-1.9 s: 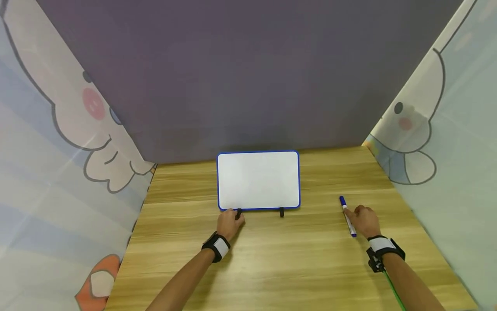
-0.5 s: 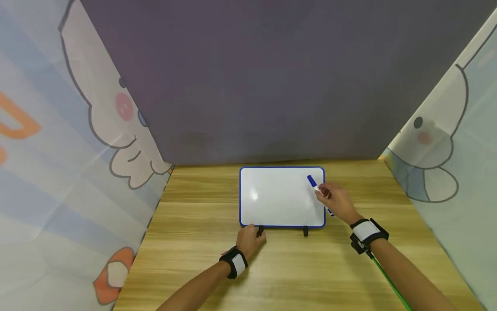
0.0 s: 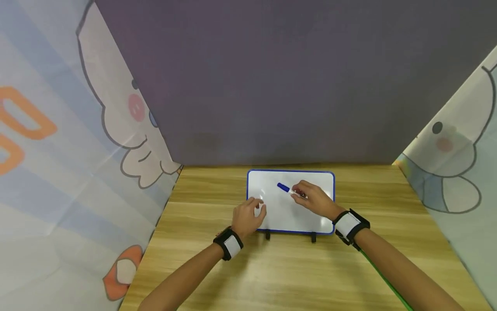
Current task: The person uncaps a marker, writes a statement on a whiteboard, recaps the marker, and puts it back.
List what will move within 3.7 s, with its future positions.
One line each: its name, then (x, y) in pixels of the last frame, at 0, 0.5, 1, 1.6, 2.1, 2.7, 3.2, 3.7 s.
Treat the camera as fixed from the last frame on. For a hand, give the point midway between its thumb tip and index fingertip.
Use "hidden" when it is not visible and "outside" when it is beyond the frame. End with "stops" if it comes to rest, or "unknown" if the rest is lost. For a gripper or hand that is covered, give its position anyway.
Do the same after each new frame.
white marker with blue end: (297, 193) (281, 188) (277, 188) (309, 185) (310, 184) (300, 183) (287, 185) hidden
blue marker cap: (283, 187) (268, 188) (265, 189) (224, 194) (224, 201) (226, 208) stops
left hand: (265, 210) (272, 193) (264, 196) (221, 197) (222, 208) (222, 197) (273, 186) unknown
right hand: (294, 198) (276, 194) (272, 195) (311, 189) (312, 189) (301, 189) (286, 192) unknown

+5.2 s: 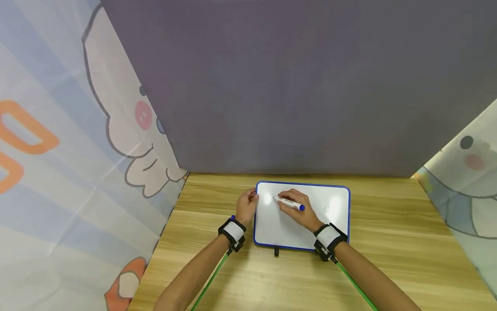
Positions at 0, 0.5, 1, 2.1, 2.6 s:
right hand: (279, 204) (275, 203) (272, 212) (278, 208) (283, 205)

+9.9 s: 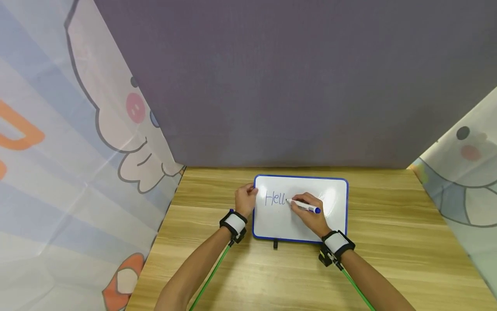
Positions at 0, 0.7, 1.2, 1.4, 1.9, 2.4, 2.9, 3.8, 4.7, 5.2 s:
white marker with blue end: (304, 206) (307, 206) (305, 206) (312, 208) (313, 206) (314, 210) (318, 207) (320, 210) stops
right hand: (293, 204) (296, 205) (294, 205) (300, 206) (303, 204) (303, 209) (307, 205) (309, 209) stops

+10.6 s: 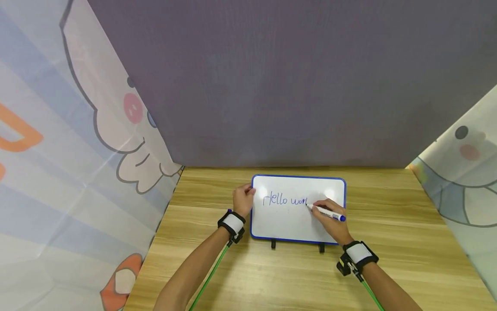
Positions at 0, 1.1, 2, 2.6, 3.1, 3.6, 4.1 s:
white marker with blue end: (327, 212) (331, 209) (333, 206) (333, 211) (338, 207) (337, 211) (337, 214)
right hand: (316, 210) (321, 206) (322, 203) (323, 208) (328, 204) (326, 207) (327, 211)

